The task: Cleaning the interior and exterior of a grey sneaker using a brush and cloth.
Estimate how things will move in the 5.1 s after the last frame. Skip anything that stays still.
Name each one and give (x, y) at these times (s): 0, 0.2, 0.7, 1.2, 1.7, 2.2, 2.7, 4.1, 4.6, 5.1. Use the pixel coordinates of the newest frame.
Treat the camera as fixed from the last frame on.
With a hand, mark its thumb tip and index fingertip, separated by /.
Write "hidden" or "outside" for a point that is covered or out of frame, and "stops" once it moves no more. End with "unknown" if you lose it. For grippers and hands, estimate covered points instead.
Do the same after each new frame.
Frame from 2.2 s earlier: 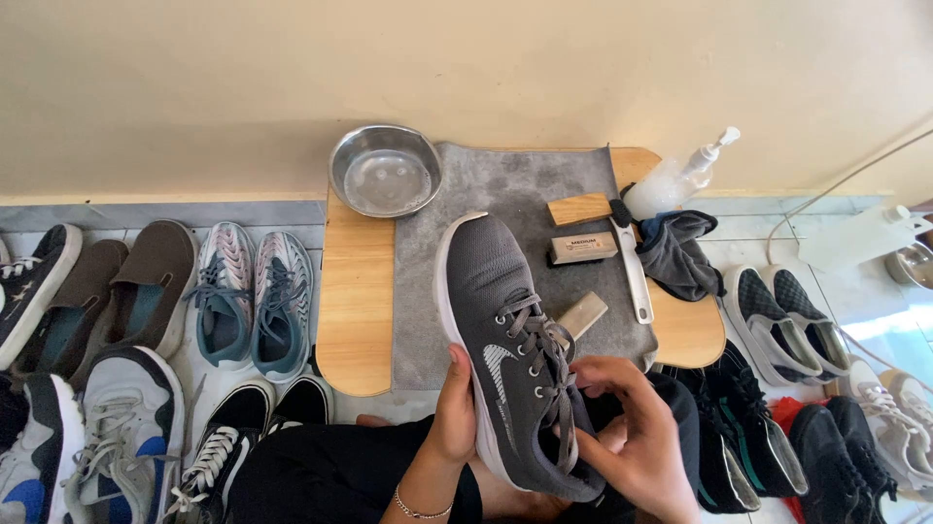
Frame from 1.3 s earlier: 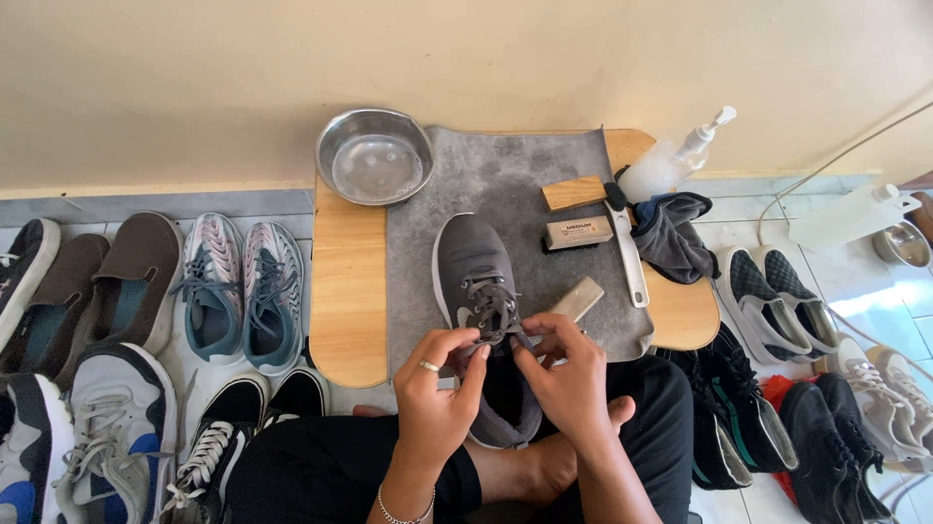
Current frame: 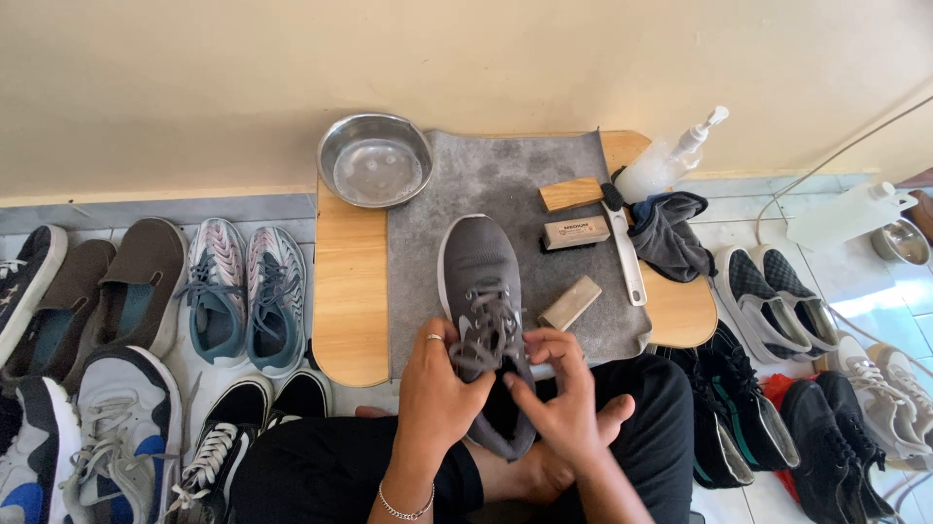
grey sneaker with white sole: (488, 329) (494, 324) (500, 340) (540, 353) (521, 349) (474, 331) (478, 326) (485, 306) stops
left hand: (489, 368)/(457, 347) (461, 358)/(461, 358) (483, 390)/(475, 372) (515, 393)/(494, 394) (477, 384)/(487, 380) (434, 359)/(435, 338) (466, 365)/(452, 342) (479, 330)/(486, 318) (483, 312)/(489, 304) (472, 323)/(485, 326)
right hand: (511, 384)/(535, 364) (515, 397)/(532, 355) (521, 435)/(543, 384) (574, 340)/(612, 288) (534, 376)/(543, 312) (478, 463)/(517, 407) (482, 426)/(544, 369) (506, 348)/(498, 323) (502, 324)/(502, 309) (508, 310)/(504, 303)

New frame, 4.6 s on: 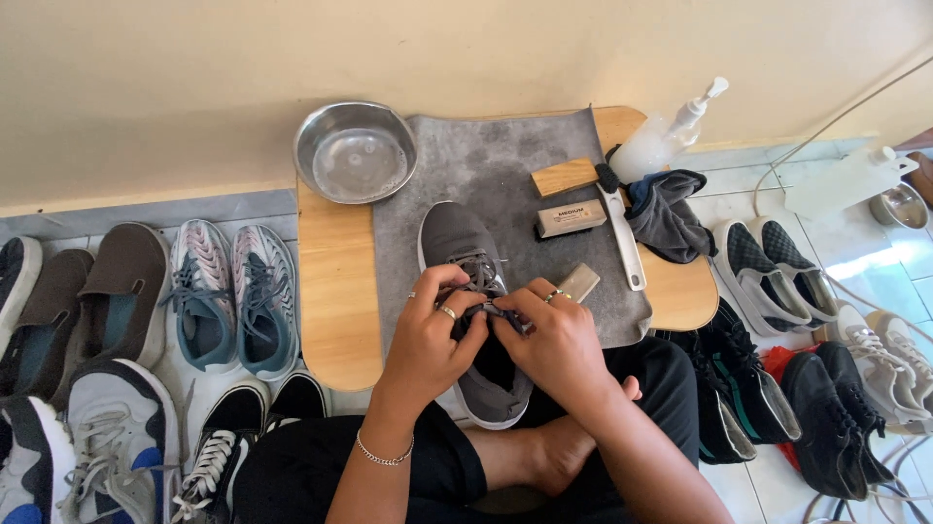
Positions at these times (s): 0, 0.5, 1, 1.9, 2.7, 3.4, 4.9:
grey sneaker with white sole: (475, 306) (476, 302) (476, 307) (474, 310) (474, 313) (474, 313) (452, 332)
left hand: (480, 312)/(486, 303) (469, 325)/(483, 328) (469, 331)/(484, 332) (463, 356)/(445, 301) (474, 328)/(481, 321) (478, 312)/(472, 319) (467, 369)/(471, 303)
right hand: (500, 322)/(499, 307) (506, 306)/(501, 300) (508, 323)/(516, 326) (493, 345)/(495, 310) (492, 319)/(500, 317) (501, 339)/(490, 308) (481, 332)/(489, 339)

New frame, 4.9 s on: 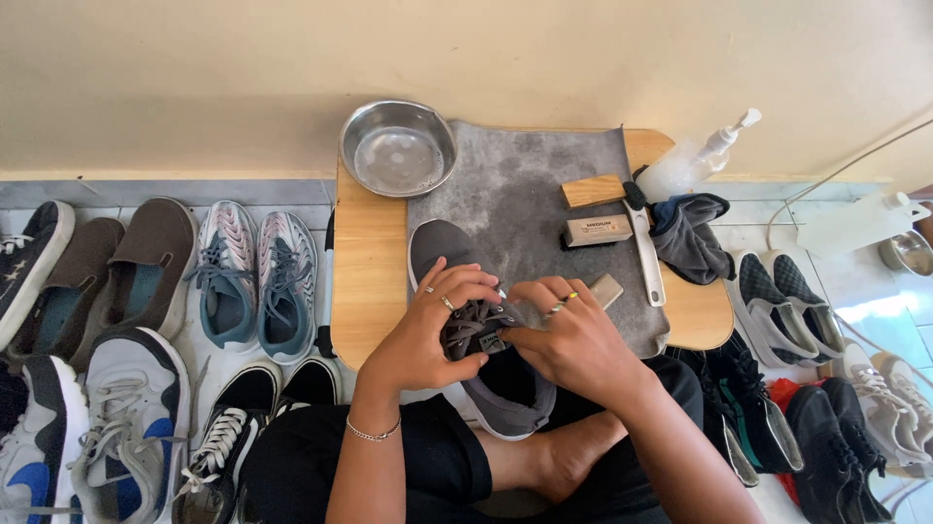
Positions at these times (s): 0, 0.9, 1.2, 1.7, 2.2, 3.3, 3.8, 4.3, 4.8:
white long-handled brush: (644, 245) (642, 246) (650, 235) (530, 180) (441, 157) (444, 127) (461, 89) (503, 181) (592, 400)
left hand: (490, 363)/(500, 300) (477, 355)/(479, 347) (473, 349)/(479, 328) (475, 342)/(484, 324) (475, 340)/(486, 312) (478, 342)/(487, 319) (476, 342)/(484, 321) (483, 351)/(489, 322) (480, 354)/(485, 320)
right hand: (509, 328)/(516, 335) (625, 282)/(656, 254) (656, 266)/(668, 247) (562, 201)/(550, 182) (454, 170)/(460, 165) (468, 152)/(470, 139) (484, 130)/(488, 109) (514, 221)/(525, 185) (637, 459)/(616, 397)

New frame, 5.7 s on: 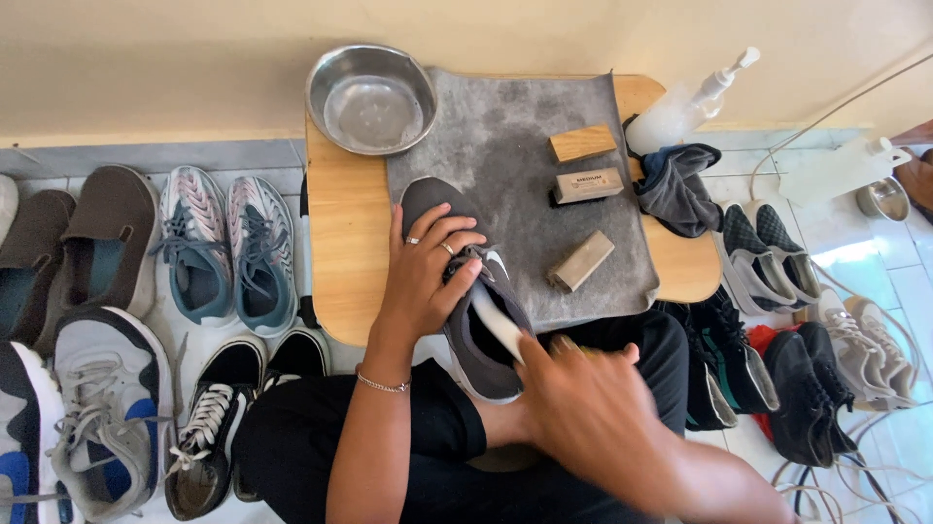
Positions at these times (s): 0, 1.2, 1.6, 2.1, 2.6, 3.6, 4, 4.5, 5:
white long-handled brush: (510, 335) (495, 324) (491, 325) (500, 327) (491, 331) (501, 343) (496, 328) (470, 311) (503, 305)
left hand: (477, 263)/(485, 244) (475, 269)/(486, 251) (477, 273)/(488, 248) (468, 266)/(472, 211) (463, 230)/(474, 224) (465, 232)/(469, 227) stops
right hand: (528, 375)/(535, 342) (512, 339)/(521, 328) (517, 347)/(525, 325) (522, 342)/(533, 331) (512, 346)/(525, 340) (531, 376)/(549, 371) (524, 350)/(536, 354) (485, 325)/(489, 326) (515, 322)/(541, 336)

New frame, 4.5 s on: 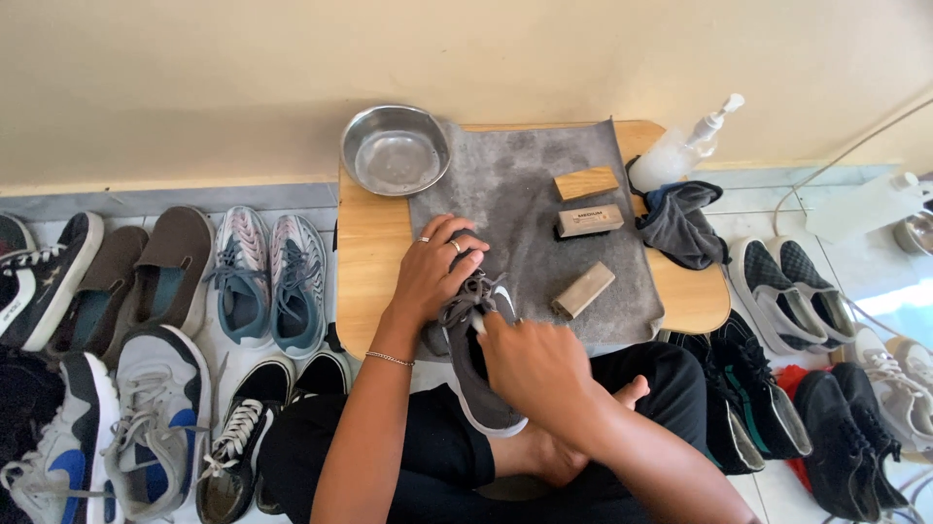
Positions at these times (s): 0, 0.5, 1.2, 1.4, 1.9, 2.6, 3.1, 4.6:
white long-handled brush: (483, 326) (512, 320) (507, 355) (503, 323) (497, 321) (491, 339) (485, 334) (518, 358)
left hand: (480, 257)/(485, 252) (482, 258)/(484, 253) (486, 255)/(484, 252) (488, 258)/(483, 253) (489, 257)/(483, 254) (480, 254)/(477, 257) (479, 258)/(477, 230) (463, 255)/(475, 245)
right hand: (496, 338)/(501, 341) (523, 335)/(547, 349) (536, 380)/(536, 379) (522, 341)/(529, 335) (513, 327)/(528, 339) (505, 359)/(524, 356) (491, 358)/(514, 362) (533, 405)/(537, 400)

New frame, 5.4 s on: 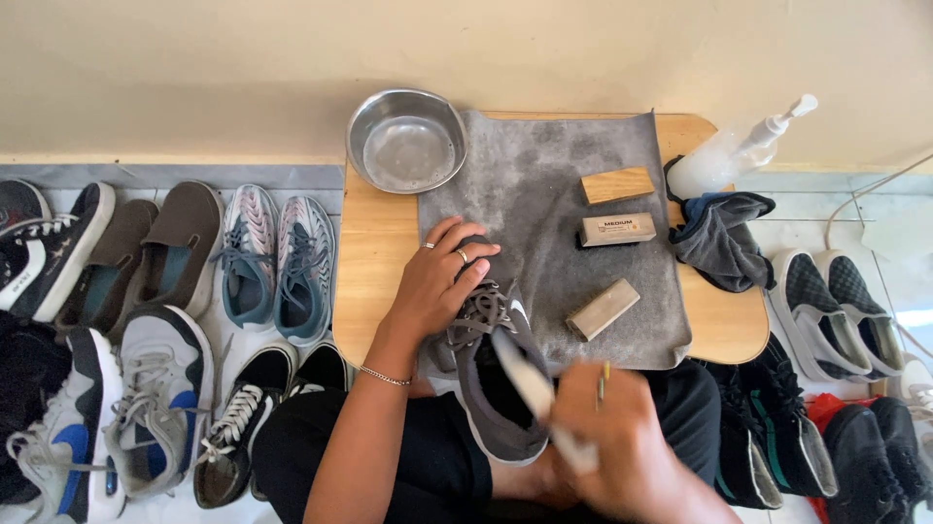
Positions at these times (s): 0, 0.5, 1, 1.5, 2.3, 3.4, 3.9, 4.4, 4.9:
white long-handled brush: (534, 390) (538, 359) (522, 397) (522, 409) (536, 377) (523, 382) (532, 397) (545, 406) (528, 382)
right hand: (552, 448)/(558, 440) (544, 372)/(546, 372) (545, 421)/(546, 427) (530, 441)/(535, 447) (543, 398)/(554, 403) (529, 390)/(542, 408) (544, 433)/(566, 447) (558, 445)/(578, 453) (543, 403)/(547, 394)

